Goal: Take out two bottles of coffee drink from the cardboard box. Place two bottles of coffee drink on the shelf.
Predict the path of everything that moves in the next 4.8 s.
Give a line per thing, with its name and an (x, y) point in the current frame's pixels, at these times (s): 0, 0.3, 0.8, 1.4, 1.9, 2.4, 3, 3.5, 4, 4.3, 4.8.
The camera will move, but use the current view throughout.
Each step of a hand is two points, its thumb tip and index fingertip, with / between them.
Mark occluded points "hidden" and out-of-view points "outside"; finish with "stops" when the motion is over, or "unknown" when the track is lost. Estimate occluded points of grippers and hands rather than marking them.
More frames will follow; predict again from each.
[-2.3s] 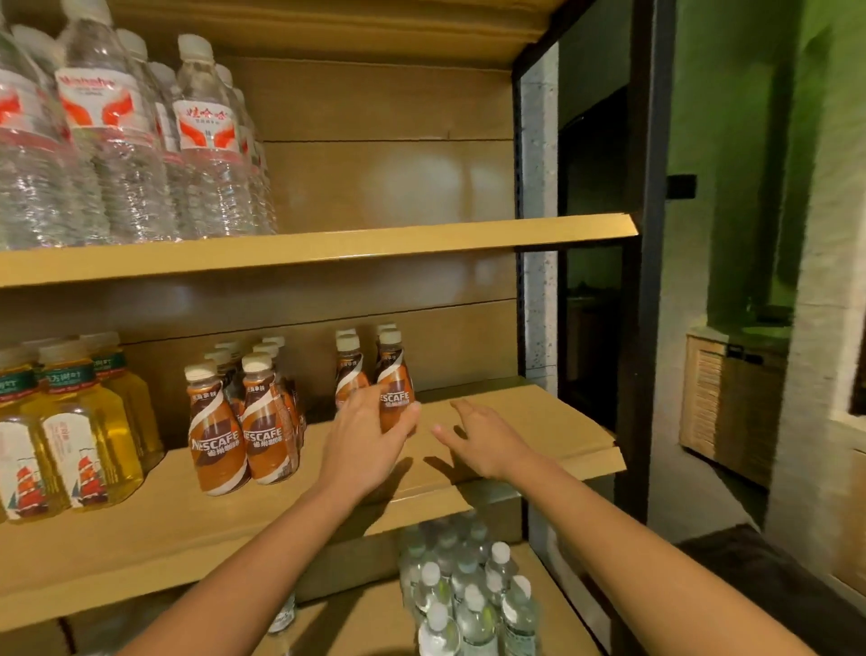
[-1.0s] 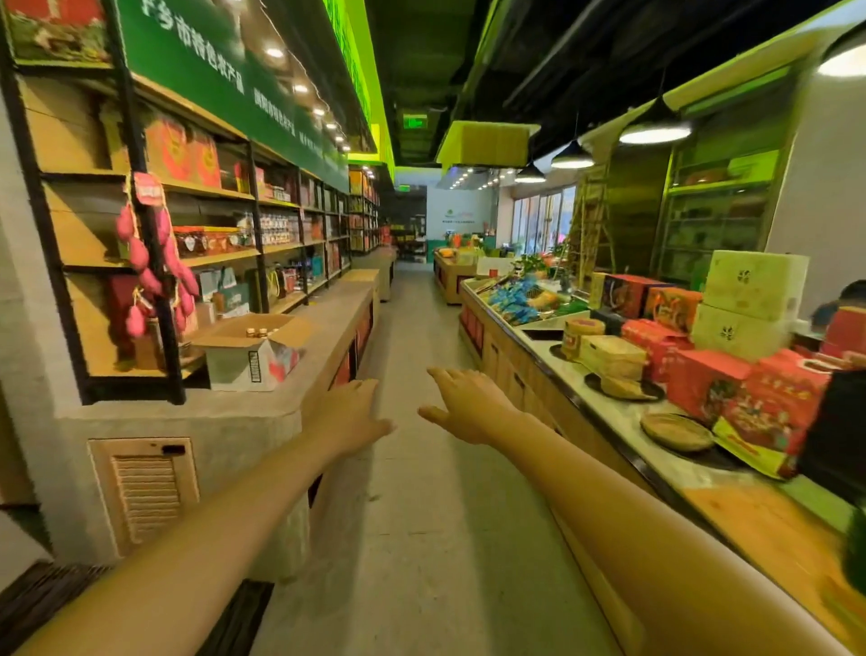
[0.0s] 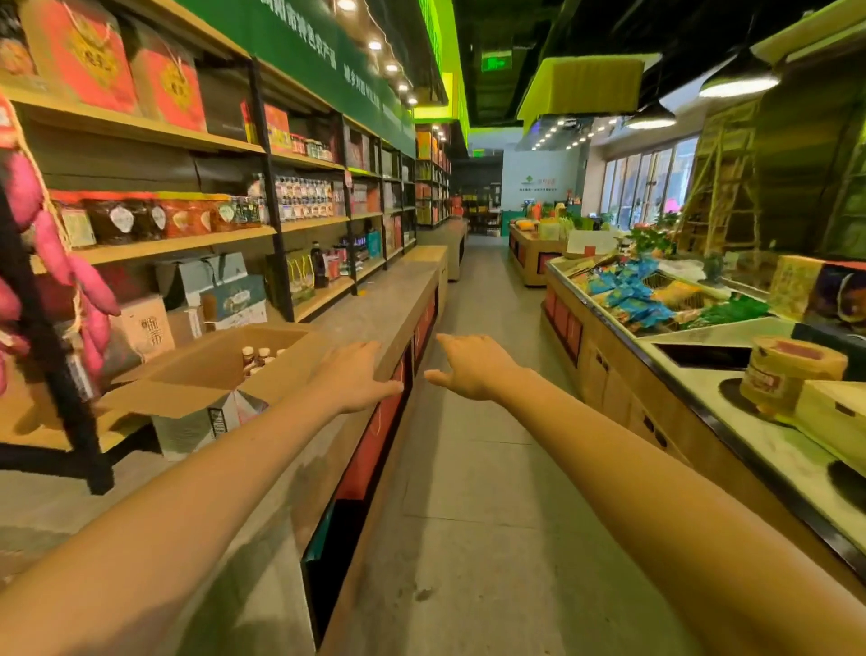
Nescafe coffee bottle: hidden hidden hidden (267, 370) (262, 386) (254, 388) (221, 325) (167, 296) (149, 394) outside hidden
Nescafe coffee bottle: hidden hidden (276, 360) (276, 360) (274, 373) (266, 374) (227, 325) (170, 279) (90, 362) outside hidden
left hand: (405, 378)/(380, 335) (375, 326)/(353, 301) (281, 313)/(263, 299) (259, 356)/(239, 352) (272, 380)/(252, 382) (263, 380)/(252, 388) (209, 324)/(200, 318) (159, 273)/(141, 276) (160, 309)/(121, 327) outside unknown
right hand: (422, 367)/(438, 338) (387, 314)/(396, 297) (288, 308)/(290, 299) (276, 355)/(255, 353) (278, 372)/(253, 378) (267, 377)/(260, 380) (209, 326)/(200, 327) (148, 260)/(151, 264) (111, 283)/(54, 322) outside unknown

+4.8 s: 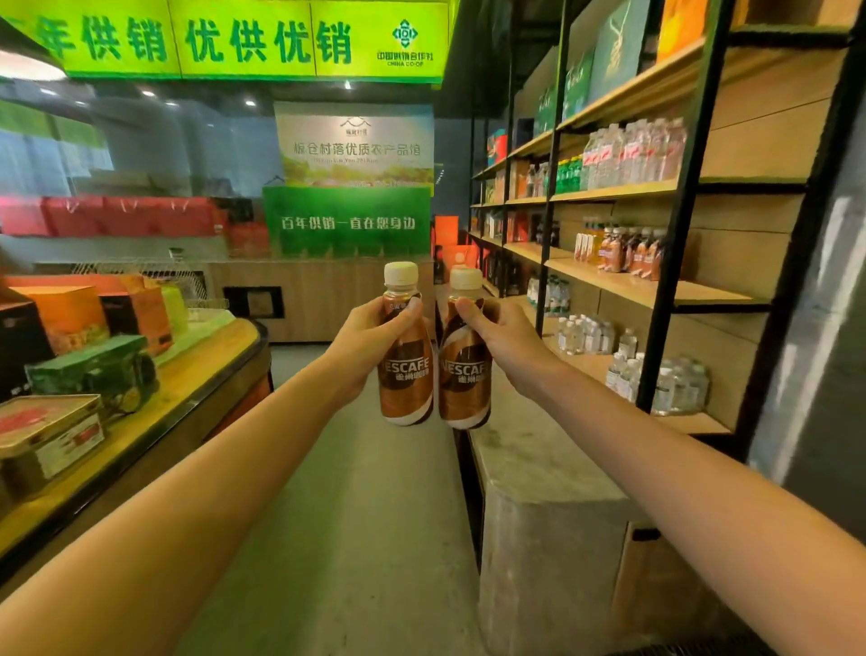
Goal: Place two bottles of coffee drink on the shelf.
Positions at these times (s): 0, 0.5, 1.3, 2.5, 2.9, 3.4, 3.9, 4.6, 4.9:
Nescafe coffee bottle: (403, 346) (400, 276) (494, 251) (620, 251) (624, 251) (639, 258) (671, 260) (695, 260) (678, 255)
Nescafe coffee bottle: (464, 350) (431, 283) (517, 255) (629, 252) (632, 253) (643, 257) (677, 261) (702, 260) (684, 256)
left hand: (418, 296)/(421, 296) (408, 254)/(410, 257) (502, 240)/(506, 242) (637, 241)/(647, 244) (644, 243)/(648, 244) (633, 277)/(647, 282) (668, 280)/(671, 291) (691, 281)/(694, 286) (676, 273)/(681, 276)
right hand: (453, 292)/(445, 305) (426, 256)/(423, 263) (520, 238)/(521, 245) (646, 238)/(655, 245) (652, 243)/(653, 246) (636, 279)/(656, 282) (670, 282)/(686, 293) (693, 283)/(711, 291) (678, 279)/(696, 287)

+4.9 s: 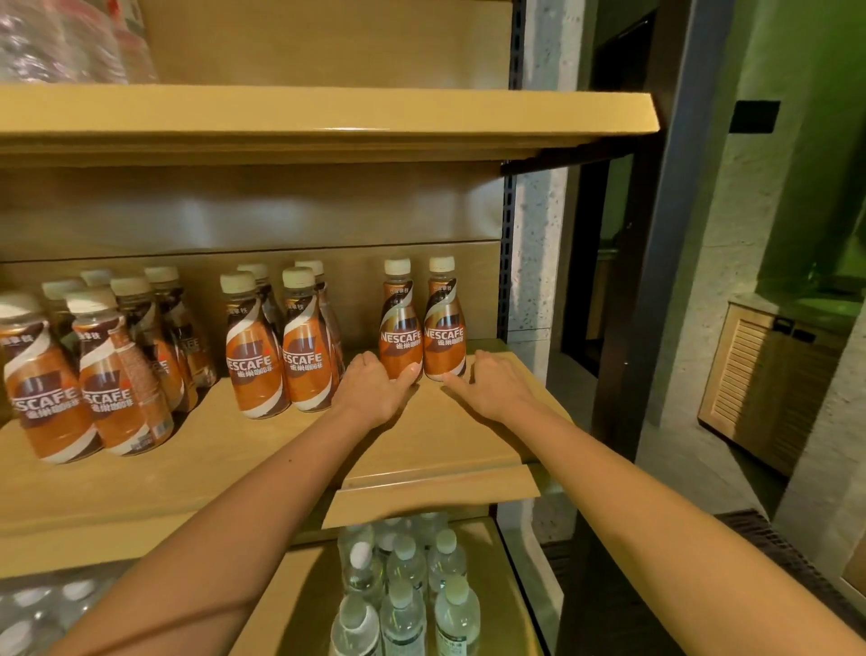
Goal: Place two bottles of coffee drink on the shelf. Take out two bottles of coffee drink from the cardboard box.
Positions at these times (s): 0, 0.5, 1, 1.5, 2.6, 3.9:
left hand: (414, 363)/(382, 363) (696, 505)/(641, 416) unknown
right hand: (439, 375)/(465, 374) (632, 457)/(658, 387) unknown

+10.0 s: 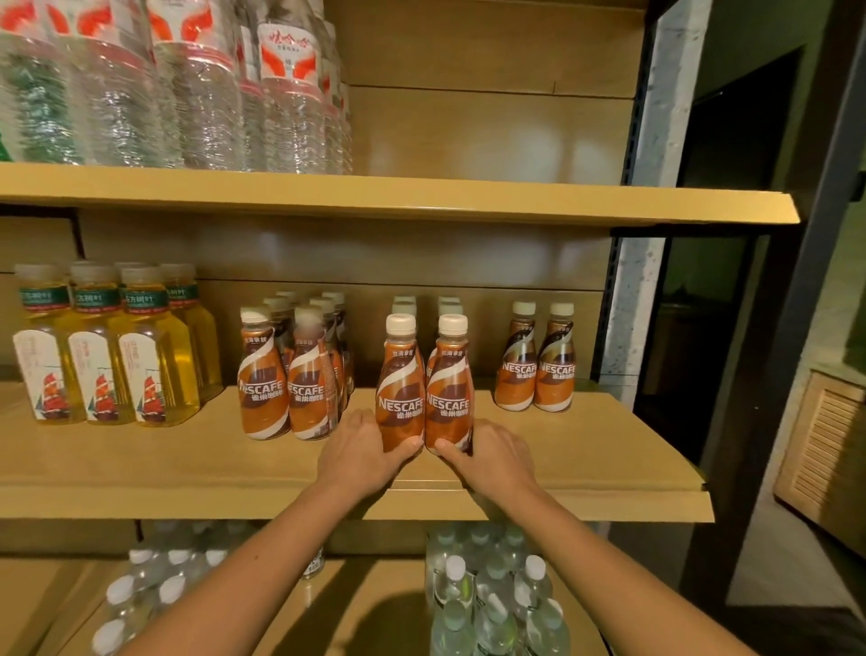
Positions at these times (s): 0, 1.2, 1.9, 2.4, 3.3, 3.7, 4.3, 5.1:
Nescafe coffee bottle: (401, 385) (403, 374) (428, 406) hidden hidden hidden hidden hidden
Nescafe coffee bottle: (449, 385) (448, 376) (478, 404) hidden hidden hidden hidden hidden
left hand: (425, 434)/(392, 427) (432, 417)/(393, 393) outside unknown
right hand: (434, 437)/(456, 445) (447, 425)/(488, 397) outside unknown

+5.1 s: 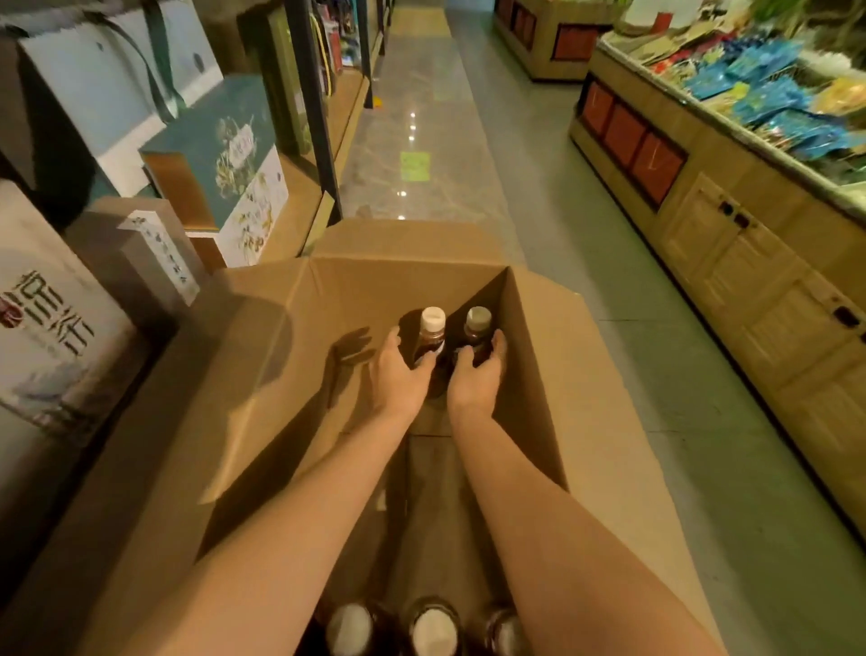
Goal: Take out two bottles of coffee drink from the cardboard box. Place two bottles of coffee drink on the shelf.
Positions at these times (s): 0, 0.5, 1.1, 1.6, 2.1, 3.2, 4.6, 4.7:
Nescafe coffee bottle: (430, 338) (430, 333) (396, 323) (398, 269) hidden hidden hidden hidden
Nescafe coffee bottle: (475, 337) (474, 335) (463, 334) (506, 271) hidden hidden hidden hidden
left hand: (432, 351)/(395, 321) (444, 341)/(424, 327) (420, 327)/(400, 312) (437, 196)/(409, 170) unknown
right hand: (469, 348)/(503, 329) (457, 341)/(484, 332) (442, 332)/(465, 325) (489, 196)/(510, 184) unknown

